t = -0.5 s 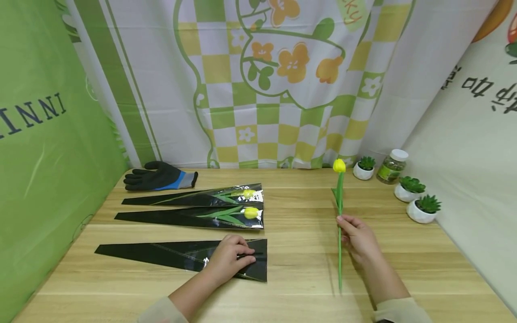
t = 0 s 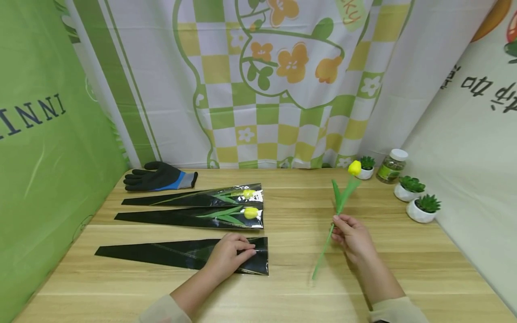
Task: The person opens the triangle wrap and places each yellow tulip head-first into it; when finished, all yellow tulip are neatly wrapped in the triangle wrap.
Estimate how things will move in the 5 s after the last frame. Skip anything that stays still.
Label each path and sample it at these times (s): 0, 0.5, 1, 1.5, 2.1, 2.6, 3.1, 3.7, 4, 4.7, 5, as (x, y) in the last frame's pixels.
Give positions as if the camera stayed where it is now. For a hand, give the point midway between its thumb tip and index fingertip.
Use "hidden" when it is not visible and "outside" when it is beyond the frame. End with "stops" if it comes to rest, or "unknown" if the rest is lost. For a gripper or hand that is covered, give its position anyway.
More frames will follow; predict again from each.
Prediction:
yellow tulip with green stem: (334, 221) (325, 219) (320, 217) (304, 228) (293, 233) (291, 238) (289, 239) (290, 239) (291, 238) (292, 242) (284, 246)
right hand: (336, 216) (326, 215) (321, 216) (303, 227) (291, 234) (293, 240) (294, 243) (304, 225) (306, 227) (310, 237) (302, 241)

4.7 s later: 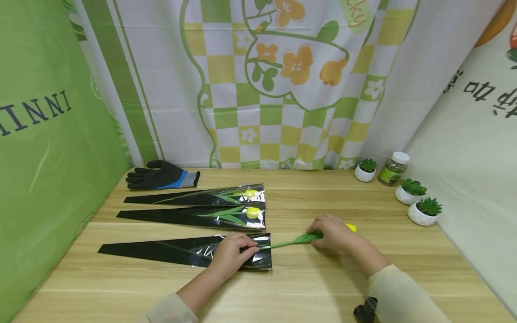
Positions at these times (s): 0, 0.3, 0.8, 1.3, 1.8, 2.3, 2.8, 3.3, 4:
yellow tulip with green stem: (294, 242) (286, 246) (273, 249) (264, 250) (262, 251) (262, 251) (254, 250) (236, 251) (218, 251)
right hand: (312, 238) (304, 242) (289, 247) (279, 249) (302, 237) (318, 245) (309, 245) (291, 245) (275, 247)

